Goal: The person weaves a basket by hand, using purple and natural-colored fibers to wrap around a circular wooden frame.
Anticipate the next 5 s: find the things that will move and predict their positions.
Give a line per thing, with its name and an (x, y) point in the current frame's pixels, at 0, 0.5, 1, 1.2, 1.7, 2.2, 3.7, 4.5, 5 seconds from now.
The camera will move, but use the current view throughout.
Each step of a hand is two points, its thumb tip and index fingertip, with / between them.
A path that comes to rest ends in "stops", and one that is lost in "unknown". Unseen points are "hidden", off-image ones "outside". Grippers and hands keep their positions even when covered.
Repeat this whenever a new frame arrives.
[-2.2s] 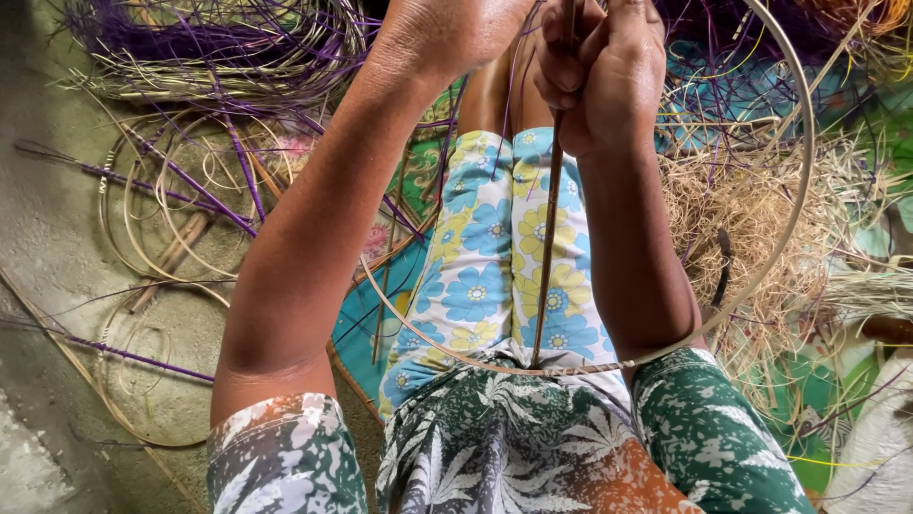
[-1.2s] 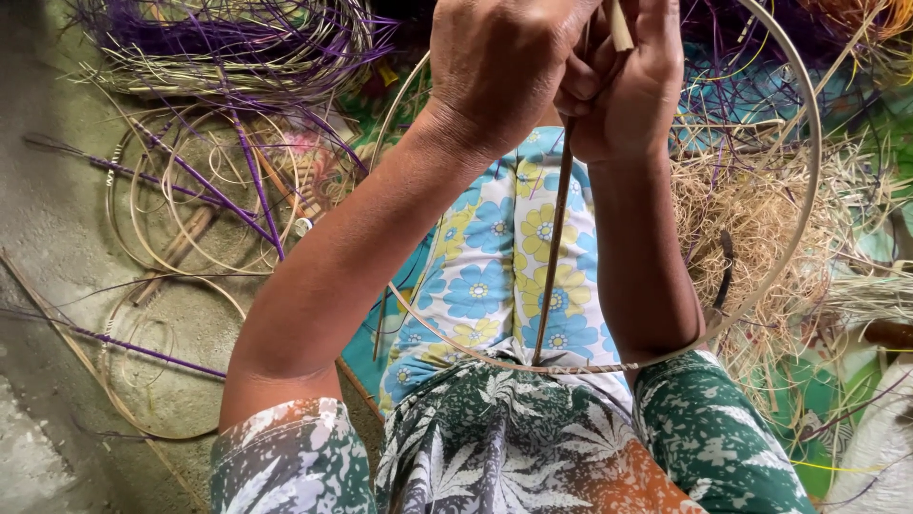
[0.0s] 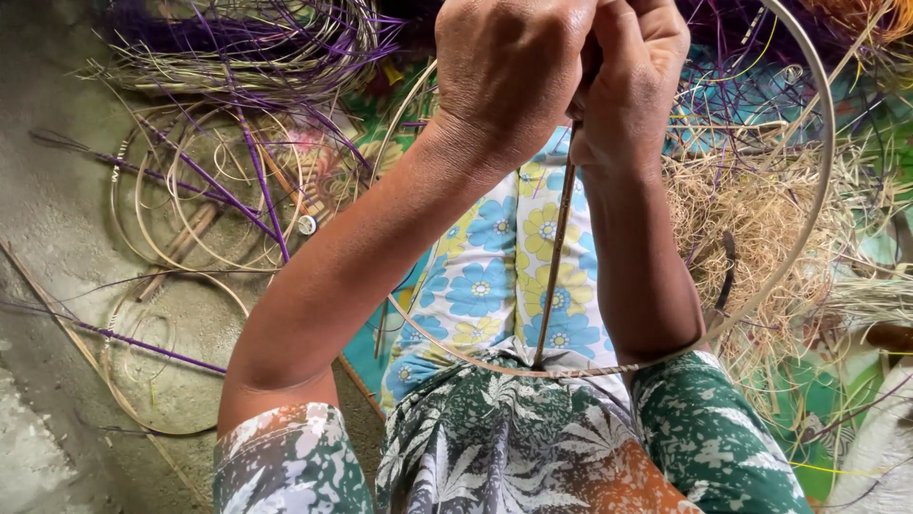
wooden hoop with partly wrapped cross stick: (585, 157) (615, 117) (648, 86) (619, 135) (575, 268) (573, 286) (568, 289) (565, 298) (569, 301)
purple fiber strand: (531, 168) (518, 158) (507, 149) (503, 146) (482, 163) (484, 183) (491, 223) (461, 212) (469, 203)
right hand: outside/(616, 43) outside/(601, 27) outside/(555, 30) (501, 24)/(513, 60) (502, 155)/(494, 163) (508, 178)/(496, 187) (477, 196)/(472, 203) (475, 210)/(479, 223) (480, 209)/(472, 218)

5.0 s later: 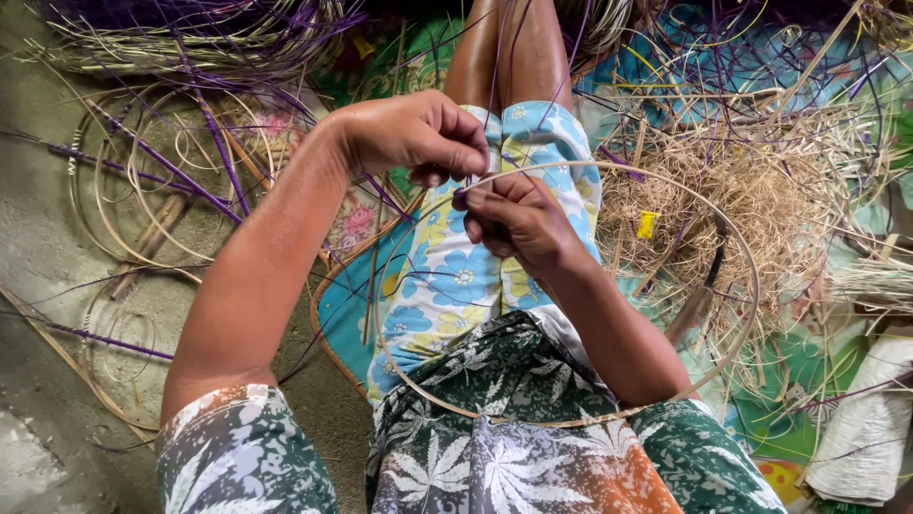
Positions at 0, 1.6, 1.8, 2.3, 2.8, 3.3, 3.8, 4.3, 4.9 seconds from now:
wooden hoop with partly wrapped cross stick: (565, 293) (726, 220) (662, 240) (626, 244) (613, 252) (594, 217) (614, 188) (627, 152) (637, 83)
purple fiber strand: (456, 193) hidden (511, 114) (542, 98) (530, 98) (530, 54) (549, 21) outside outside
right hand: (469, 198)/(461, 207) (704, 60)/(714, 53) (613, 83)/(614, 78) (569, 92)/(567, 92) (547, 103)/(543, 124) (526, 72)/(533, 78) (562, 28)/(556, 45) outside outside

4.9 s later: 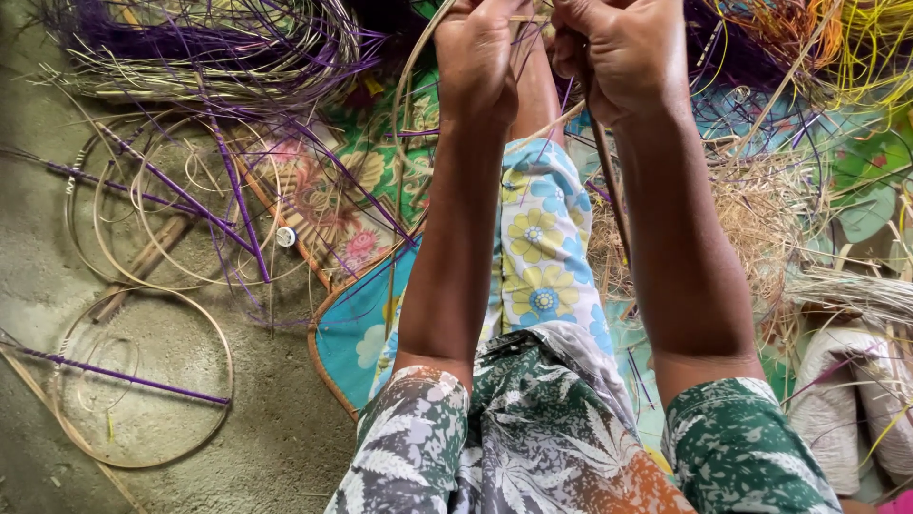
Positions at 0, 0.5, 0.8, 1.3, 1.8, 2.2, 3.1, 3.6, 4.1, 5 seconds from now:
wooden hoop with partly wrapped cross stick: (606, 128) (617, 107) (623, 113) (606, 166) (594, 153) (600, 131) (605, 191) (596, 145) (596, 129) (595, 205)
purple fiber strand: (525, 36) (537, 29) (540, 29) (537, 25) (539, 20) (552, 14) (538, 18) (546, 30) (555, 29) (541, 51)
left hand: outside outside outside (545, 7)/(555, 8) (539, 11)/(539, 25) outside (544, 15)/(547, 13) (546, 29)/(550, 29) (560, 28)/(563, 28) (550, 48)/(554, 44)
right hand: outside/(574, 17) outside/(594, 18) outside/(577, 30) (573, 31)/(539, 55) (566, 29)/(555, 48) (573, 23)/(580, 37) (567, 50)/(559, 71) (570, 51)/(576, 61) (573, 58)/(581, 54) (552, 83)/(563, 42)

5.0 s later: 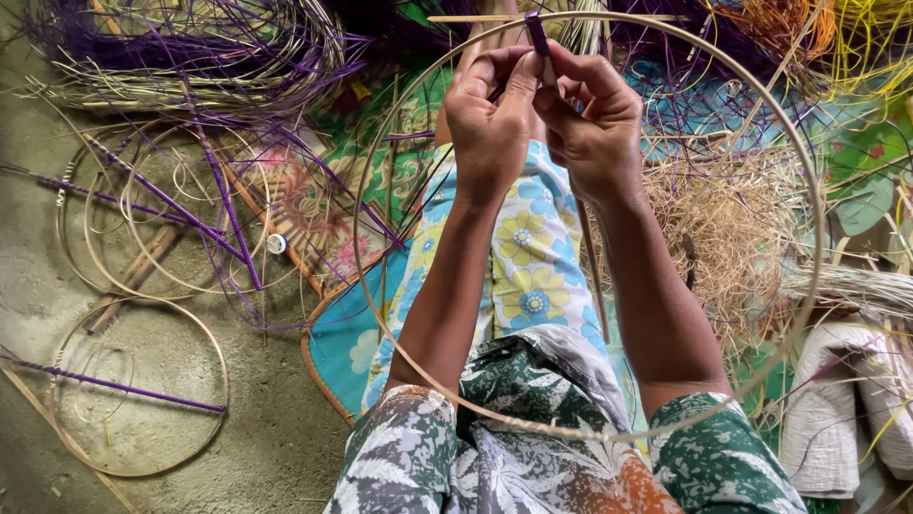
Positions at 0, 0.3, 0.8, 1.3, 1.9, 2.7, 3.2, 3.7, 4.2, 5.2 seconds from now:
wooden hoop with partly wrapped cross stick: (585, 214) (582, 215) (584, 156) (597, 133) (600, 190) (574, 162) (581, 133) (615, 154) (594, 208) (575, 139)
purple fiber strand: (525, 60) (513, 54) (530, 55) (513, 82) (507, 90) (514, 81) (513, 97) (508, 104) (509, 96) (507, 104)
left hand: (534, 57)/(538, 53) (519, 58)/(520, 53) (532, 54)/(535, 54) (550, 56)/(551, 53) (541, 62)/(543, 65) (524, 79)/(519, 66) (547, 74)/(547, 69) (541, 77)/(540, 77) stops
right hand: (538, 92)/(547, 51) (552, 90)/(527, 94) (566, 78)/(564, 83) (565, 91)/(578, 71) (543, 98)/(569, 69) (559, 89)/(552, 96) (566, 99)/(580, 103) (545, 105)/(563, 107) (560, 104)/(543, 119) (565, 100)/(565, 105)

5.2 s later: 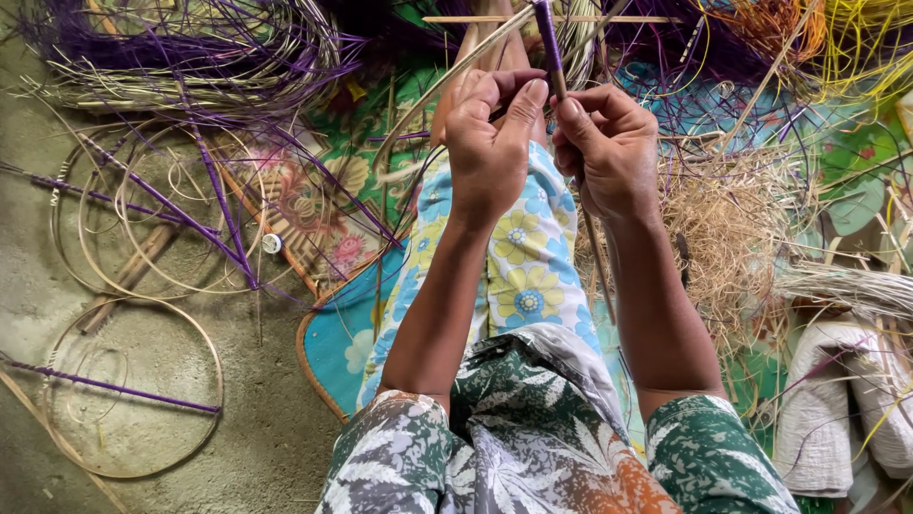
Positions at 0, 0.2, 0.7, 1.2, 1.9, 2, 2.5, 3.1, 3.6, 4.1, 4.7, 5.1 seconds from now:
wooden hoop with partly wrapped cross stick: (573, 143) (573, 136) (621, 179) (593, 208) (584, 137) (587, 136) (622, 158) (597, 203) (587, 140) (632, 184) (588, 218) (582, 140)
purple fiber strand: (506, 109) (506, 112) (503, 115) (504, 101) (514, 111) (515, 113) (509, 119) (505, 109) (513, 111) (512, 119) (508, 114) (471, 156)
left hand: (538, 84)/(540, 76) (542, 85)/(542, 75) (542, 85)/(545, 81) (525, 80)/(529, 80) (551, 87)/(553, 85) (557, 87)/(557, 87) (555, 92)/(554, 83) (533, 84)/(534, 82) (559, 83)/(559, 81) (572, 90)/(567, 88) (545, 88)/(549, 83) (562, 95)/(563, 89)
right hand: (564, 104)/(563, 109) (560, 112)/(564, 113) (540, 120)/(561, 107) (554, 109)/(536, 123) (574, 109)/(580, 111) (578, 111)/(586, 115) (558, 124)/(574, 120) (564, 112)/(546, 114) (582, 105)/(583, 101) (564, 124)/(591, 111) (570, 118)/(557, 122) (574, 120)/(585, 124)

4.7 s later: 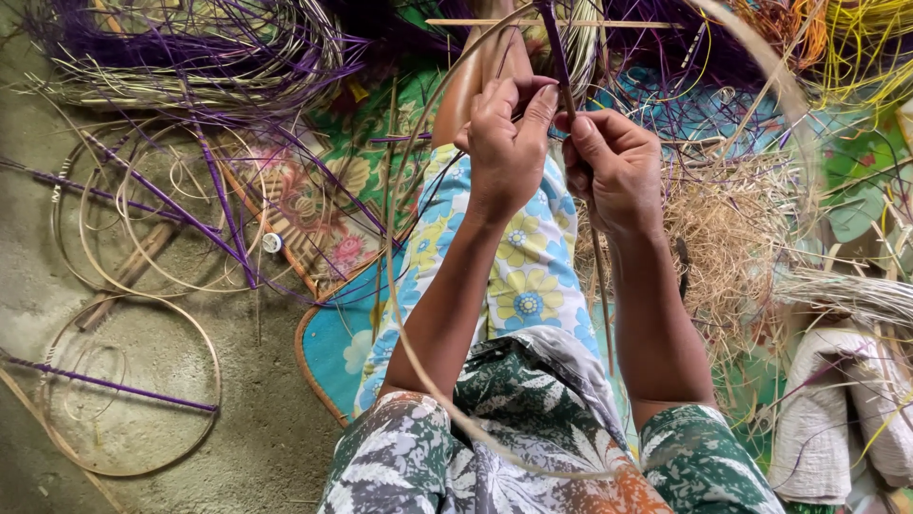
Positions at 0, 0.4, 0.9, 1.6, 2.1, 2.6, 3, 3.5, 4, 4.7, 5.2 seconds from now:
wooden hoop with partly wrapped cross stick: (592, 221) (587, 143) (630, 179) (587, 158) (628, 163) (611, 184) (606, 193) (596, 136) (636, 173) (604, 201) (613, 128)
purple fiber strand: (514, 117) (477, 158) (475, 159) (471, 158) (477, 153) (477, 159) (474, 159) (477, 160) (479, 161) (479, 166) (487, 167)
left hand: (551, 91)/(555, 87) (568, 99)/(569, 93) (574, 102)/(574, 105) (557, 92)/(558, 97) (577, 96)/(576, 97) (563, 99)/(569, 101) (553, 92)/(557, 97) (577, 104)/(577, 110) (583, 105)/(579, 108) (578, 105)/(567, 109) (598, 108)/(584, 119)
right hand: (576, 122)/(562, 125) (580, 123)/(590, 127) (578, 126)/(590, 123) (586, 114)/(578, 116) (580, 117)/(603, 123) (567, 128)/(586, 102) (581, 126)/(565, 131) (590, 130)/(599, 130) (573, 142)/(596, 130) (606, 125)/(592, 119) (595, 133)/(606, 128)

